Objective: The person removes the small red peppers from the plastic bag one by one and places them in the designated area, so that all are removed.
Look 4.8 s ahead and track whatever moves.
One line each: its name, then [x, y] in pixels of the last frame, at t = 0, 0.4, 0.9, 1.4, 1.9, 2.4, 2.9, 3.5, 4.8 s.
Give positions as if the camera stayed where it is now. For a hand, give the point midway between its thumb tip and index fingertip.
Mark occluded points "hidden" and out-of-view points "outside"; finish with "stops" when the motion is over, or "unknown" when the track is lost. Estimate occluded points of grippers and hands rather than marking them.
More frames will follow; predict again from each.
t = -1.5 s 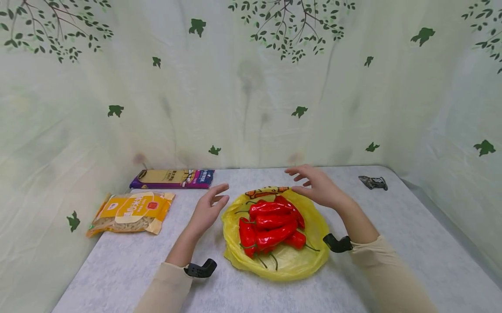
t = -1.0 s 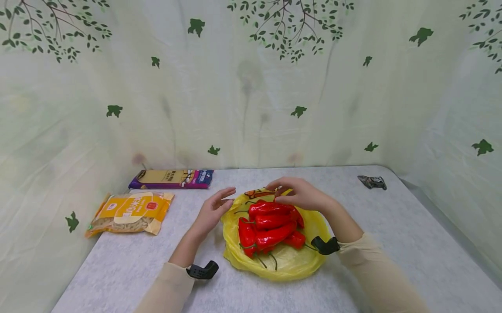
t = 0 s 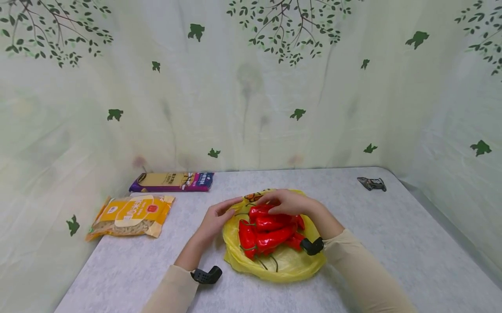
small red pepper: [264, 212] [265, 212] [265, 212] [264, 211] [266, 210] [272, 203] [281, 193] [294, 185] [328, 189]
right hand: [255, 209] [256, 210] [255, 210] [255, 208] [257, 207] [264, 199] [273, 191] [287, 183] [323, 183]

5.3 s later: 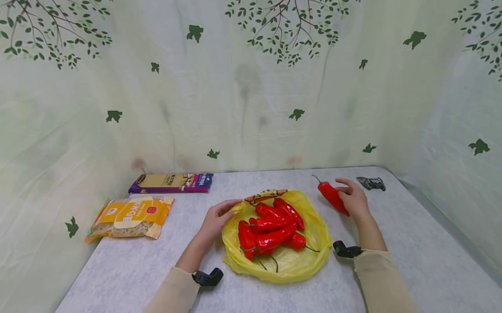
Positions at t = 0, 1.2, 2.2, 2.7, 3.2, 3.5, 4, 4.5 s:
right hand: [330, 186] [328, 193] [333, 171] [319, 165] [294, 174] [280, 183] [265, 204] [261, 215]

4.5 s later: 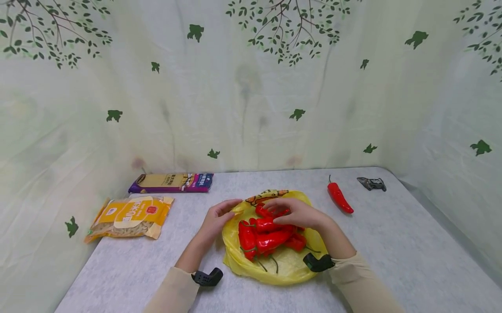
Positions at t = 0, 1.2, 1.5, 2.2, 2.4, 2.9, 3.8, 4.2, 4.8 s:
small red pepper: [271, 224] [270, 224] [270, 222] [270, 211] [270, 208] [276, 197] [291, 182] [303, 174] [321, 172]
right hand: [261, 215] [259, 222] [259, 220] [260, 207] [261, 205] [267, 196] [283, 187] [294, 178] [311, 171]

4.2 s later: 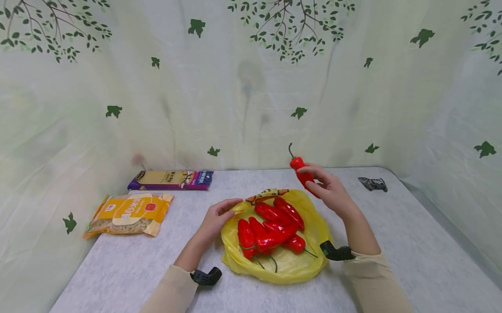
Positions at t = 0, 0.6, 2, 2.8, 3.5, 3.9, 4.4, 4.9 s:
small red pepper: [304, 174] [323, 172] [355, 185] [358, 194] [356, 194] stops
right hand: [295, 178] [312, 171] [345, 180] [347, 191] [346, 194] [345, 194] [347, 190] [350, 176]

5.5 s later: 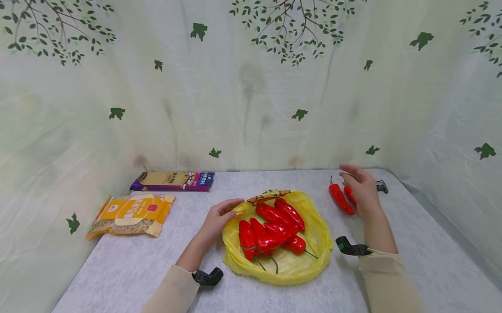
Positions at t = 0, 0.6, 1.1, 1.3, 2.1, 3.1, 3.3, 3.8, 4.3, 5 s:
right hand: [335, 167] [308, 172] [289, 186] [283, 191] [267, 217] [266, 234] [267, 236] [267, 238] [268, 239] [268, 235]

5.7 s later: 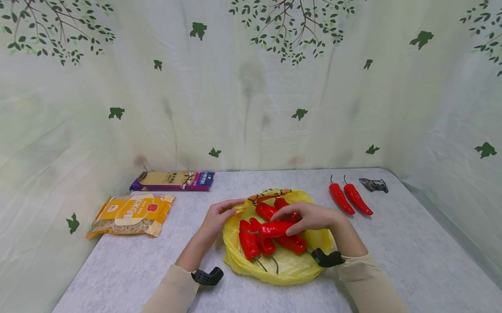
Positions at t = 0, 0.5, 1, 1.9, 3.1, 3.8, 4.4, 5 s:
small red pepper: [278, 229] [280, 223] [284, 212] [301, 187] [346, 168] [362, 169] [368, 177] [371, 184]
right hand: [271, 228] [273, 223] [278, 211] [296, 189] [341, 168] [357, 168] [364, 176] [369, 184]

